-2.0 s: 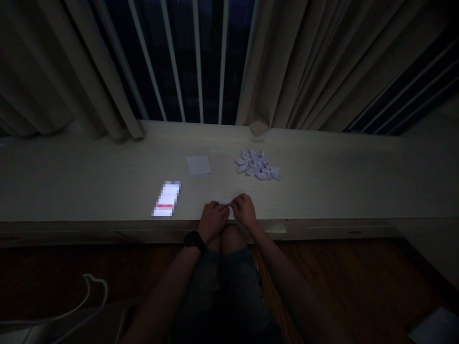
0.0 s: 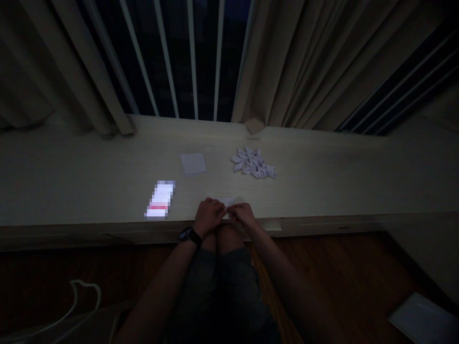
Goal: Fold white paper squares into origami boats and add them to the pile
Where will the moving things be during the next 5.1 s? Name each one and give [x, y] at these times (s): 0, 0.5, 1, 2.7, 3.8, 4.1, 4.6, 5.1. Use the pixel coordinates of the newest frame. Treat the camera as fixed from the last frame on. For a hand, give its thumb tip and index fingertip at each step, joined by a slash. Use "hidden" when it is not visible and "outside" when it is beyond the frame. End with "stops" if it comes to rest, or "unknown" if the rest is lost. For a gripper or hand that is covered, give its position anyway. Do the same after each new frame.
left hand: [227, 211]/[226, 210] [226, 211]/[226, 209] [226, 212]/[226, 209] [224, 211]/[226, 209] [222, 213]/[227, 210] [221, 212]/[228, 209] [222, 212]/[227, 209] [224, 210]/[222, 197]
right hand: [229, 209]/[229, 214] [237, 203]/[236, 209] [232, 203]/[232, 208] [237, 201]/[236, 202] [228, 215]/[224, 211] [225, 213]/[224, 213] [239, 200]/[239, 201] [228, 204]/[229, 197]

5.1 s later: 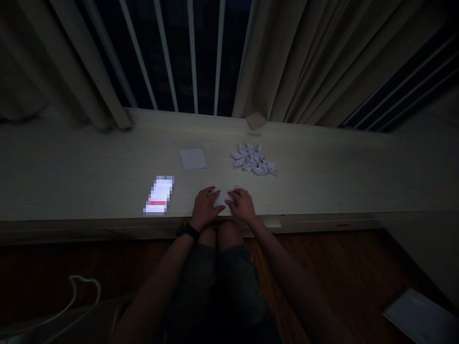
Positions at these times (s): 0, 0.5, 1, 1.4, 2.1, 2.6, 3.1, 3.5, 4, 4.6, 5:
white folded paper: [222, 199] [224, 201] [224, 202] [223, 204] stops
left hand: [224, 206]/[221, 193] [225, 209]/[222, 195] [225, 210]/[222, 192] [225, 209]/[224, 198] [225, 210]/[225, 202] stops
right hand: [227, 201]/[229, 193] [228, 202]/[230, 195] [229, 203]/[230, 198] [228, 204]/[227, 200] [230, 206]/[225, 204] [230, 206]/[226, 206] [231, 209]/[227, 205] [235, 216]/[230, 206] [234, 216]/[231, 204] [232, 215]/[229, 204] [230, 214]/[227, 203]

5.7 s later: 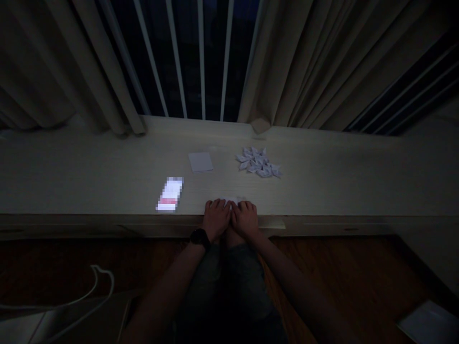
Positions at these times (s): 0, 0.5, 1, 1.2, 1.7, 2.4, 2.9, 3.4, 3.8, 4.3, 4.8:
white folded paper: [230, 202] [233, 206] [235, 206] [237, 209] [234, 198] [230, 200] [231, 201] [231, 202] stops
left hand: [231, 212]/[234, 203] [231, 211]/[233, 203] [232, 218]/[233, 205] [227, 217]/[233, 210] [232, 199]/[230, 199] [228, 200]/[226, 198] stops
right hand: [233, 212]/[232, 203] [236, 212]/[235, 203] [242, 211]/[242, 200] [250, 210]/[248, 200] [238, 203]/[239, 201] [235, 202]/[235, 202] [237, 203]/[237, 204] [238, 204]/[237, 204] [238, 204]/[233, 201] stops

